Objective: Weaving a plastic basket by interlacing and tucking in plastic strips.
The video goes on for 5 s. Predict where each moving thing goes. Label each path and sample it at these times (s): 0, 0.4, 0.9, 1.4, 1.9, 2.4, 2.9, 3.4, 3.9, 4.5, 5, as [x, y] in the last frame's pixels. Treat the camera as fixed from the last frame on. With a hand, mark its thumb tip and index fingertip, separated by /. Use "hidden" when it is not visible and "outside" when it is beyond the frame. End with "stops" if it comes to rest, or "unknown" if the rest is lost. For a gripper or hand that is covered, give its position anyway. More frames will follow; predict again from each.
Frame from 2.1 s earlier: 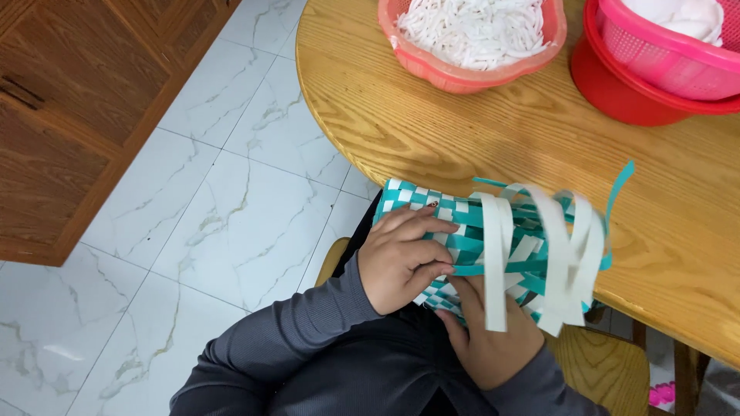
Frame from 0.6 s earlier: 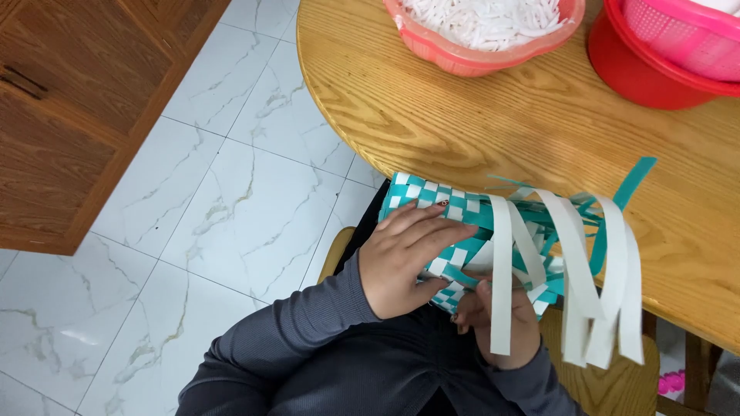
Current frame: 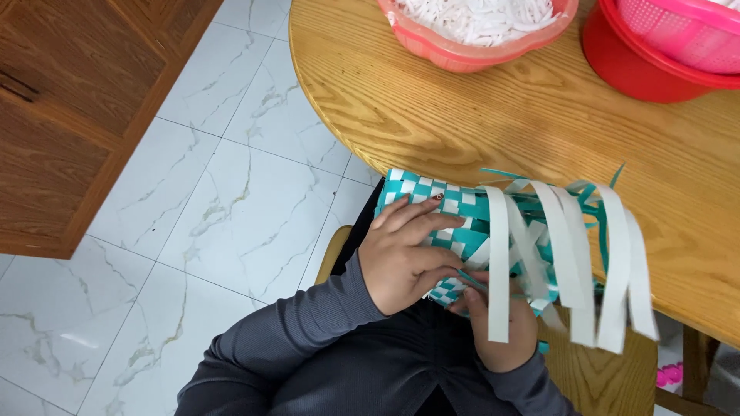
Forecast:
teal and white woven plastic basket: [469, 237] [468, 236] [464, 235] [464, 235] [461, 238] [464, 238] [463, 239] [454, 233] [449, 235] [450, 231] [452, 228]
left hand: [460, 267]/[461, 265] [453, 255]/[461, 249] [434, 237]/[454, 226] [409, 230]/[448, 218] [396, 220]/[405, 178] [425, 283]/[422, 226] [396, 257]/[401, 219] [392, 233]/[397, 221] [377, 233]/[386, 203] [389, 231]/[387, 206] [391, 223]/[393, 205]
right hand: [482, 287]/[473, 274] [464, 293]/[460, 287] [461, 290]/[454, 288] [476, 294]/[474, 265] [493, 288]/[486, 264] [503, 288]/[488, 262] [515, 270]/[499, 253] [507, 275]/[499, 251] [504, 285]/[504, 262] [498, 276]/[506, 250] [486, 286]/[508, 251]

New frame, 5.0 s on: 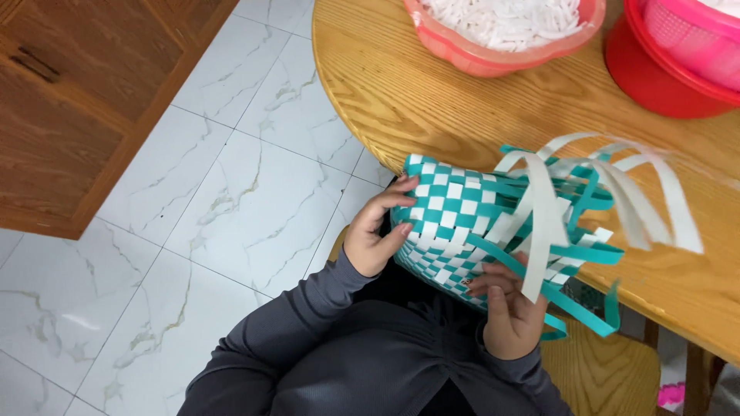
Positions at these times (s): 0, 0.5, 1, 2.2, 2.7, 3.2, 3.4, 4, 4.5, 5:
teal and white woven plastic basket: [469, 229] [482, 231] [494, 236] [494, 230] [502, 231] [495, 229] stops
left hand: [410, 220]/[413, 202] [411, 217]/[417, 200] [455, 243]/[472, 237] [455, 265]/[467, 258] [469, 242]/[477, 233] [477, 250]/[486, 229] [474, 248]/[478, 242] [463, 242]/[480, 229] [463, 241]/[478, 228] [468, 249]/[479, 236]
right hand: [498, 289]/[522, 256] [441, 296]/[429, 273] [441, 296]/[425, 293] [466, 288]/[467, 254] [475, 272]/[479, 260] [478, 244]/[486, 246] [471, 247]/[476, 247] [480, 253]/[480, 250] [524, 274]/[500, 262] [496, 273]/[503, 263]

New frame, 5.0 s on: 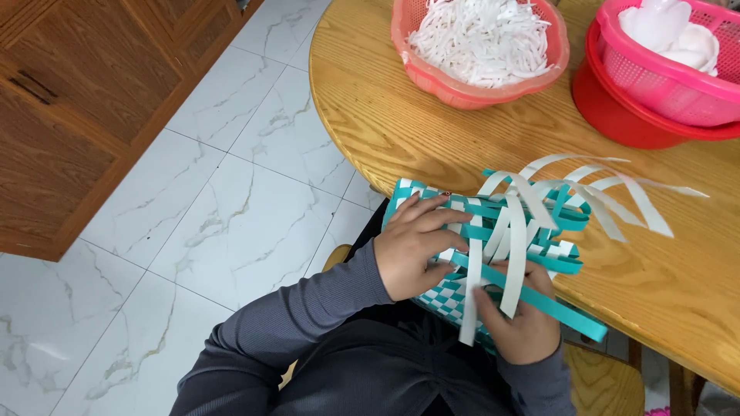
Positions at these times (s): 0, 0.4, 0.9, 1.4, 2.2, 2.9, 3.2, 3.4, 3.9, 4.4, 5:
right hand: [481, 288]/[487, 279] [488, 288]/[481, 270] [463, 287]/[466, 282] [446, 294]/[452, 292] [470, 280]/[464, 274] [472, 296]/[470, 284] [464, 295]/[465, 282] [457, 296]/[456, 281] [453, 294]/[454, 276] [462, 293]/[463, 277] [465, 283]/[478, 279]

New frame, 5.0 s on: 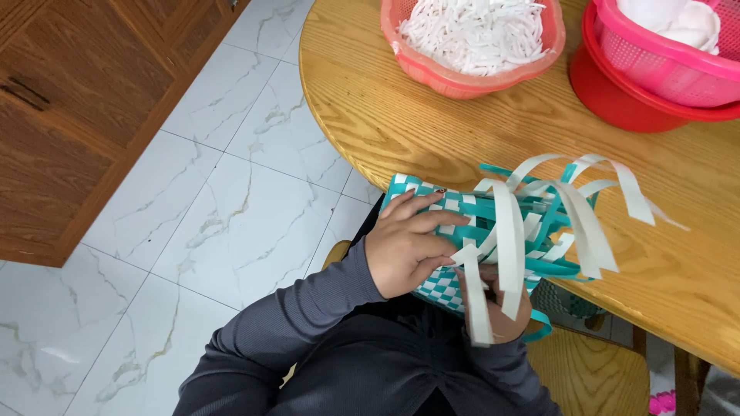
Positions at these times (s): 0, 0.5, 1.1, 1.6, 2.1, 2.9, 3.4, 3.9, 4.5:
left hand: [454, 259]/[453, 259] [453, 260]/[452, 257] [457, 258]/[452, 255] [450, 262]/[470, 224] [461, 256]/[448, 233] [464, 326]/[457, 308] [489, 242]/[484, 240] [485, 209]/[481, 205] [461, 216]/[450, 222]
right hand: [462, 277]/[475, 272] [464, 278]/[467, 272] [481, 275]/[474, 311] [485, 278]/[471, 304] [477, 281]/[462, 280] [463, 293]/[466, 278] [472, 291]/[466, 277] [470, 287]/[460, 276] [472, 284]/[465, 305]

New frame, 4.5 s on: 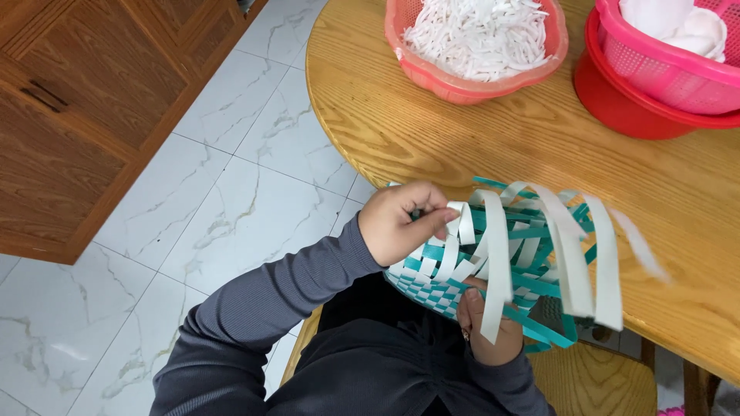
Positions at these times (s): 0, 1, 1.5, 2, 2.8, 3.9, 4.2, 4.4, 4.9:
left hand: [455, 217]/[445, 223] [457, 256]/[454, 258] [456, 255]/[449, 261] [442, 282]/[442, 273] [427, 263]/[426, 276] [457, 279]/[476, 286] [445, 267]/[445, 276] [447, 259]/[452, 263] [450, 287]/[444, 260]
right hand: [469, 287]/[462, 308] [476, 288]/[465, 281] [477, 288]/[468, 311] [477, 291]/[469, 308] [477, 292]/[466, 302] [472, 292]/[459, 289] [473, 294]/[459, 293] [477, 294]/[469, 286] [480, 291]/[462, 312]

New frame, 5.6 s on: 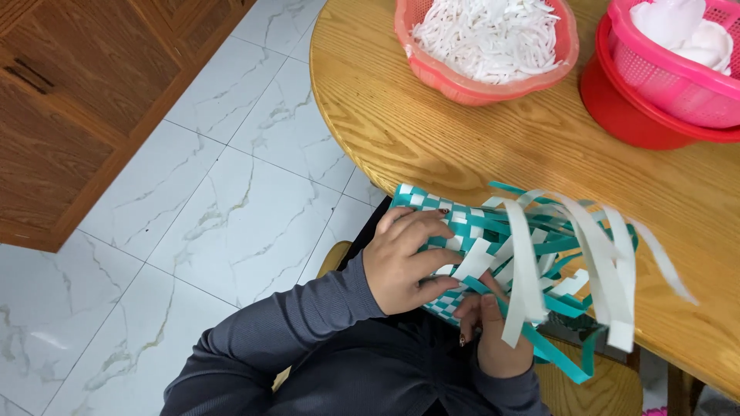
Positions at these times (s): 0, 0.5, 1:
left hand: [462, 279]/[457, 261] [461, 282]/[461, 261] [467, 253]/[479, 247]
right hand: [489, 297]/[483, 268] [491, 294]/[472, 273] [499, 304]/[473, 279]

